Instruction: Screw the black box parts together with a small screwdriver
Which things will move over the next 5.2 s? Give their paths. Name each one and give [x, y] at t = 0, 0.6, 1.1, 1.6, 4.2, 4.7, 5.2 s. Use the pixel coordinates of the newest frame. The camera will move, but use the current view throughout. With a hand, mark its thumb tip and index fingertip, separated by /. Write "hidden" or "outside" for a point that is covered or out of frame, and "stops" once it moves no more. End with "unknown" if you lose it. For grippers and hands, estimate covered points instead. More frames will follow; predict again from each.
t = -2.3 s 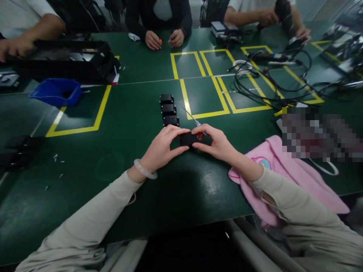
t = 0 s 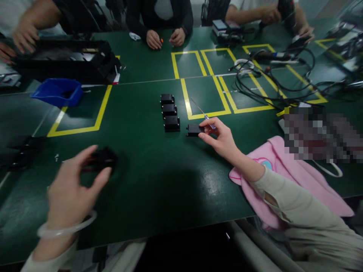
small screwdriver: [206, 116] [206, 115] [201, 120] [200, 122] [198, 126] [198, 126] [201, 123]
black box cover: [195, 130] [195, 130] [190, 137] [189, 135] hidden hidden [0, 192]
right hand: [198, 135]/[201, 128] [196, 136]/[200, 128] [191, 148]/[194, 139] [191, 141]/[199, 134] [194, 140]/[197, 138] [194, 140]/[197, 139] [197, 134]/[199, 134]

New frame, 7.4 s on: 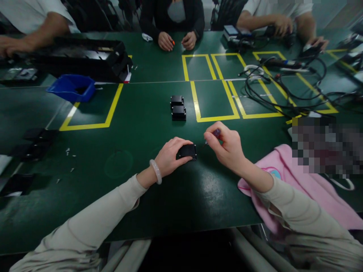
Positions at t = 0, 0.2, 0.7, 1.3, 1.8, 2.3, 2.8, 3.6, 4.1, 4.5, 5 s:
small screwdriver: [211, 138] [210, 138] [208, 140] [204, 139] [201, 144] [202, 141] [207, 140] [212, 141] [216, 138] [217, 139] [213, 139]
small black box with screws: [187, 152] [187, 152] [187, 151] [189, 151] [189, 150] [189, 150] [189, 151] [185, 147] [187, 144] [189, 143] [185, 142]
left hand: [192, 157]/[192, 145] [192, 157]/[193, 145] [192, 157]/[193, 145] [190, 156]/[189, 145] [191, 155]/[190, 145] [191, 155]/[190, 144] [191, 156]/[189, 145] [185, 151]/[192, 140] [188, 149]/[195, 141] [193, 150]/[196, 139] [189, 146]/[191, 137]
right hand: [203, 133]/[207, 141] [203, 134]/[206, 141] [199, 136]/[202, 142] [195, 139]/[198, 142] [196, 144]/[201, 149] [201, 141]/[203, 143] [202, 138]/[205, 140] [211, 136]/[214, 139] [215, 130]/[220, 135] [216, 131]/[222, 137] [212, 134]/[216, 137]

